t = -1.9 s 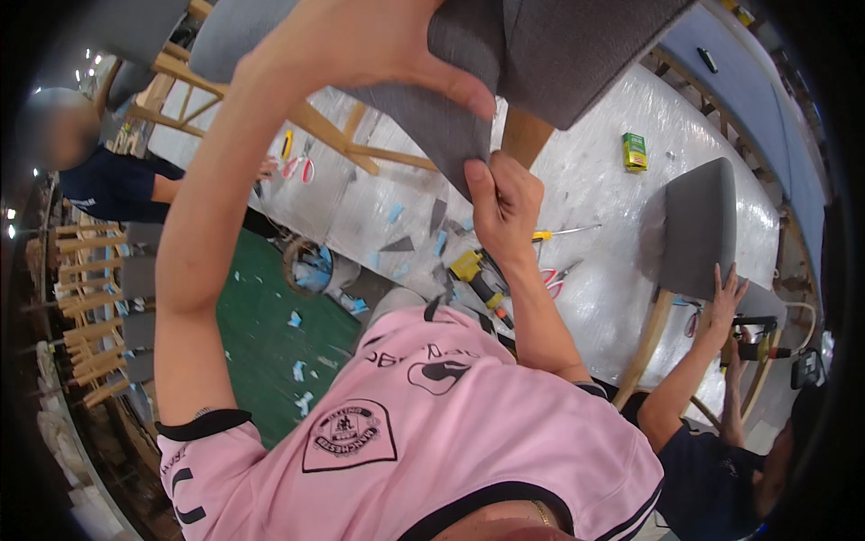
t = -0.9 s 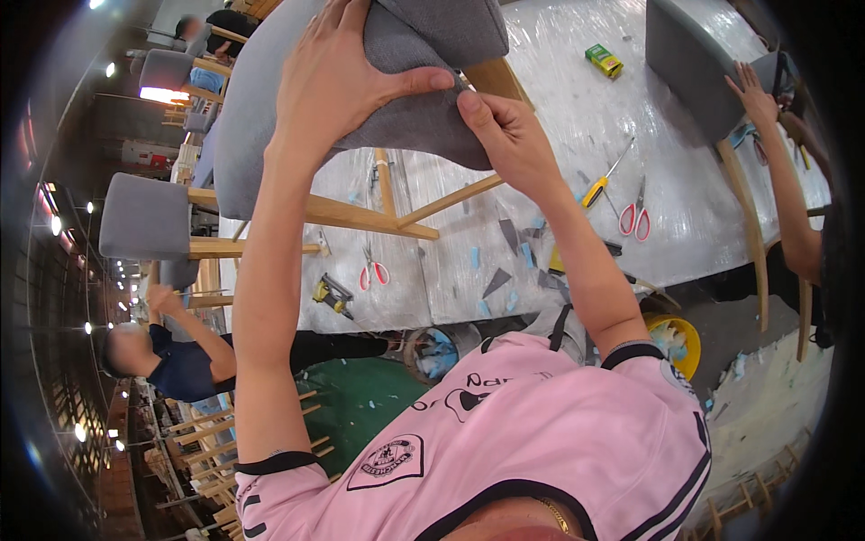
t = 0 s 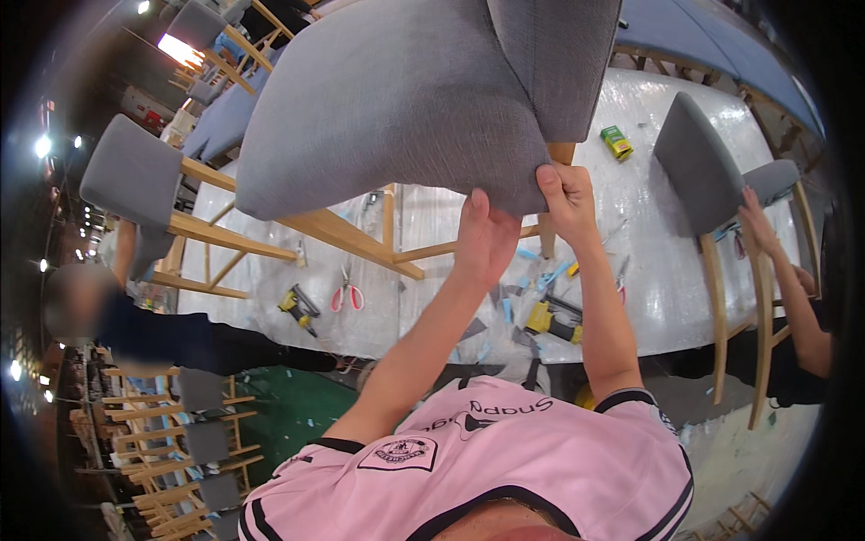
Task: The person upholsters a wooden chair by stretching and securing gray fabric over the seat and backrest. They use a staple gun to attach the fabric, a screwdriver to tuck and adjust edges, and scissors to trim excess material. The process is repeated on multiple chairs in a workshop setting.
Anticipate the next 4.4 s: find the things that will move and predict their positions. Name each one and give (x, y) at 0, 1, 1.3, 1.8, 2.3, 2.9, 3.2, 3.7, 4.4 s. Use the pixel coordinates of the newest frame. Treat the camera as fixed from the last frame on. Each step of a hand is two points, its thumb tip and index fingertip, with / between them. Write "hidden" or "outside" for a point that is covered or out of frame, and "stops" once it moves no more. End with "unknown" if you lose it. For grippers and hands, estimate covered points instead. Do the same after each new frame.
gray fabric chair seat cover: (392, 115) (413, 115) (416, 117) (423, 124) (434, 121) (463, 137) (435, 146) (421, 127) (392, 141)
left hand: (484, 194)/(489, 162) (524, 173)/(517, 158) (509, 169)/(515, 159) (417, 190)/(490, 140) (466, 267)/(482, 227) (511, 157)/(483, 40) (526, 136)/(473, 41) (342, 101)/(318, 81) (546, 132)/(472, 33)
right hand: (537, 169)/(544, 193) (537, 185)/(512, 202) (524, 185)/(512, 200) (514, 203)/(516, 214) (517, 190)/(526, 207) (521, 192)/(538, 194) (527, 185)/(543, 193) (520, 186)/(538, 196) (529, 174)/(536, 177)

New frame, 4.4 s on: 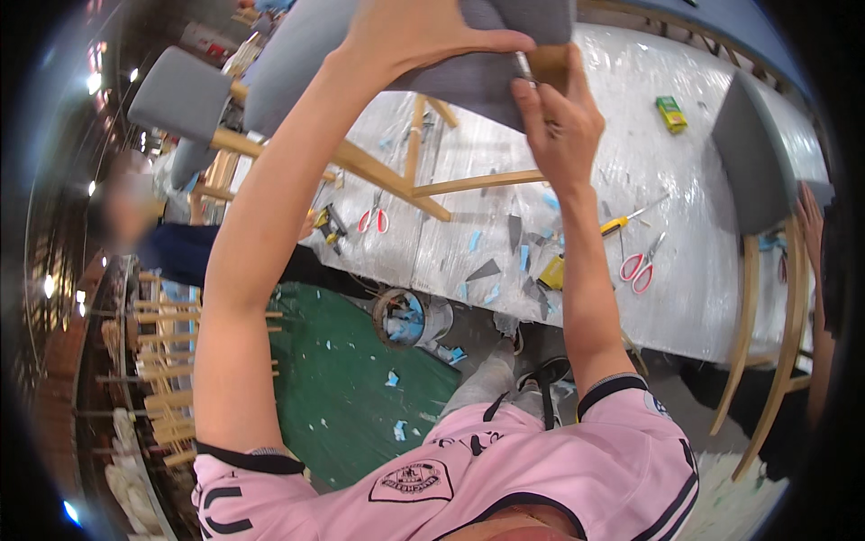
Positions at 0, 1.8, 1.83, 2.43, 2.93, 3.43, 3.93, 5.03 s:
gray fabric chair seat cover: (365, 47) (450, 36) (451, 36) (456, 33) (364, 36) outside outside outside
yellow and black pneumatic staple gun: (557, 275) (557, 275) (557, 275) (557, 275) (557, 275) (557, 275) (581, 272) outside
left hand: (522, 36)/outside (500, 43)/outside (508, 61)/outside (482, 57)/outside (503, 19)/outside outside outside outside
right hand: (514, 85)/(532, 94) (514, 86)/(526, 85) (515, 85)/(526, 84) (517, 71)/(525, 72) (520, 40)/(532, 52) (537, 236)/(536, 238) (581, 273)/(577, 275) (461, 9)/outside

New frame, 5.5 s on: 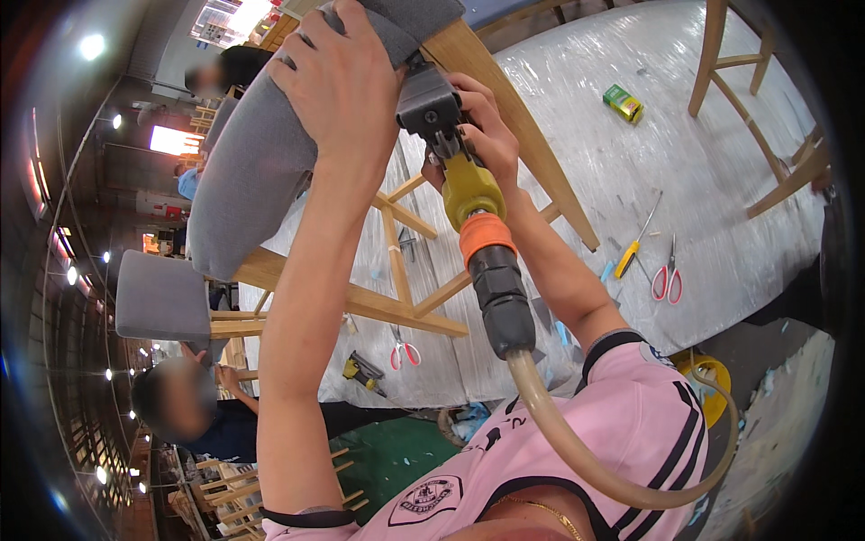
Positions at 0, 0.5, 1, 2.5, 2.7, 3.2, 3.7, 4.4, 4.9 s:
gray fabric chair seat cover: (268, 142) (302, 146) (335, 112) (258, 169) (252, 167) (310, 150) (318, 166) (359, 199) (355, 189)
yellow and black pneumatic staple gun: (457, 162) (612, 249) (619, 339) (610, 352) stops
long yellow-handled screwdriver: (637, 243) (637, 243) (637, 243) (417, 276) (397, 251) (385, 247) (372, 261) (422, 305) (405, 286)
left hand: (388, 52)/(339, 6) (361, 101)/(287, 18) (354, 37)/(304, 11) (377, 85)/(361, 81) (391, 100)/(376, 95) (369, 101)/(325, 6) (375, 122)/(320, 9) (416, 166)/(343, 15) (401, 160)/(334, 19)
right hand: (413, 161)/(436, 141) (571, 256)/(586, 230) (604, 344)/(598, 360) (419, 247)/(387, 225) (399, 229)/(371, 208) (386, 205)/(359, 185) (388, 206)/(355, 195) (441, 240)/(404, 244) (420, 241)/(395, 258)

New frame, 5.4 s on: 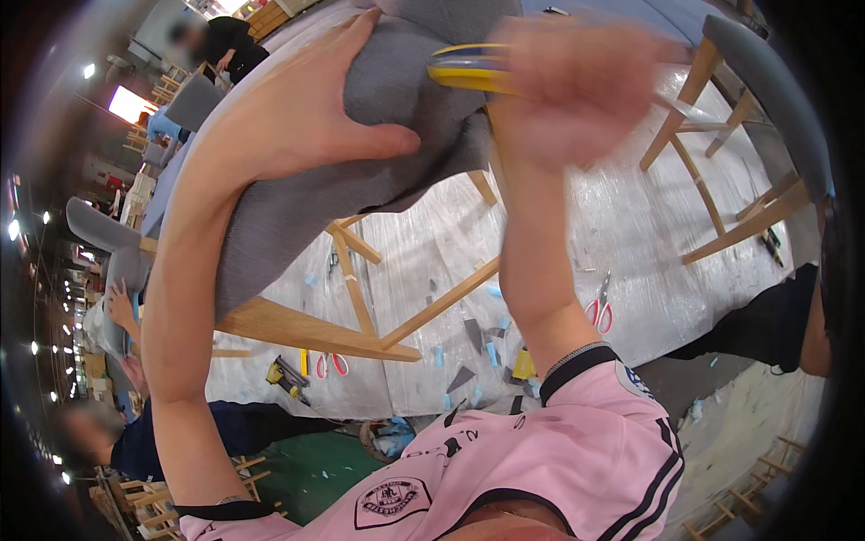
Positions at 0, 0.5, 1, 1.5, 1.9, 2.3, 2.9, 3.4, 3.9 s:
gray fabric chair seat cover: (338, 183) (350, 187) (311, 128) (313, 135) (318, 133) (265, 149) (186, 194) (189, 127) (174, 152)
long yellow-handled screwdriver: (534, 74) (556, 84) (404, 165) (433, 163) (425, 174) (415, 259) (342, 196) (254, 182) (228, 202)
left hand: (398, 139)/(370, 12) (397, 166)/(375, 26) (341, 32)/outside (351, 40)/(368, 11) (361, 39)/(375, 5) (286, 55)/(290, 23) (180, 98)/(186, 94) (154, 94)/(158, 100) (153, 92)/(160, 99)
right hand: (694, 118)/(638, 127) (671, 93)/(607, 107) (370, 170)/(388, 149) (393, 162)/(394, 171) (388, 164)/(383, 175) (373, 256)/(379, 250) (329, 188)/(327, 202) (248, 144)/(240, 161) (196, 193)/(195, 216)

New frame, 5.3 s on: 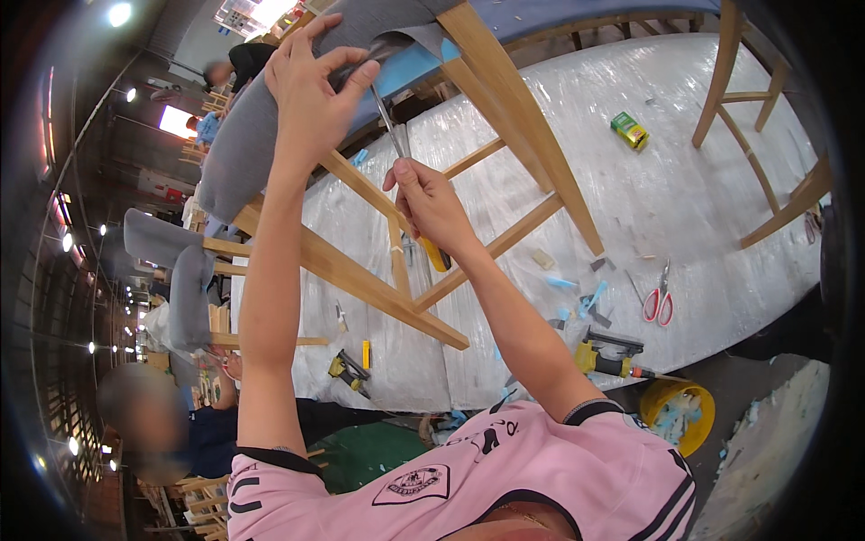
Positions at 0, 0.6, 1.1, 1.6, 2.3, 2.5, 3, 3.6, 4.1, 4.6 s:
gray fabric chair seat cover: (264, 115) (342, 100) (362, 97) (338, 91) (331, 122) (317, 134) (359, 91) (327, 89) (329, 99) (322, 100)
long yellow-handled screwdriver: (414, 196) (377, 204) (340, 223) (621, 171) outside (623, 126) (594, 241) (464, 200) (444, 221) (459, 209)
left hand: (374, 69)/(360, 58) (391, 82)/outside (397, 102)/outside (385, 95)/(321, 26) (396, 136)/(339, 43) (280, 105)/(269, 88) (287, 55)/(277, 65) (346, 98)/(280, 53) (338, 110)/(284, 59) (344, 113)/(295, 64)
right hand: (399, 161)/(390, 192) (383, 143)/(362, 172) (375, 145)/(344, 177) (686, 150)/(628, 177) outside (657, 40)/(666, 90) (605, 257)/(591, 228) (523, 213)/(529, 175) (505, 220)/(510, 184) (521, 225)/(530, 169)

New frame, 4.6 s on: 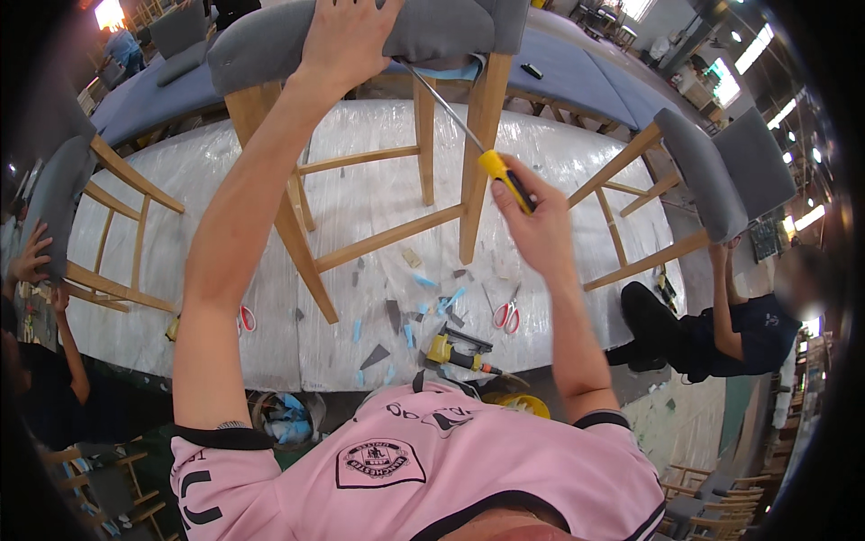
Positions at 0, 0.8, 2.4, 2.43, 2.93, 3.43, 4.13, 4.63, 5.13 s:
gray fabric chair seat cover: (378, 34) (379, 38) (424, 45) (421, 48) (382, 41) (353, 33) (369, 44) (384, 43) (386, 39)
long yellow-handled screwdriver: (485, 154) (543, 37) hidden hidden (528, 258) stops
left hand: (382, 54)/outside (398, 40)/outside (371, 77)/(404, 2) (371, 76)/(403, 3) (357, 70)/outside (364, 72)/outside (373, 76)/outside (370, 70)/outside (393, 72)/outside
right hand: (493, 187)/(503, 158) (577, 41)/(560, 35) (495, 42)/(522, 38) (492, 42)/(522, 37) (387, 69)/(369, 85) (382, 70)/(373, 73) (373, 148)/(374, 164) (461, 68)/(441, 95) (460, 67)/(470, 79)

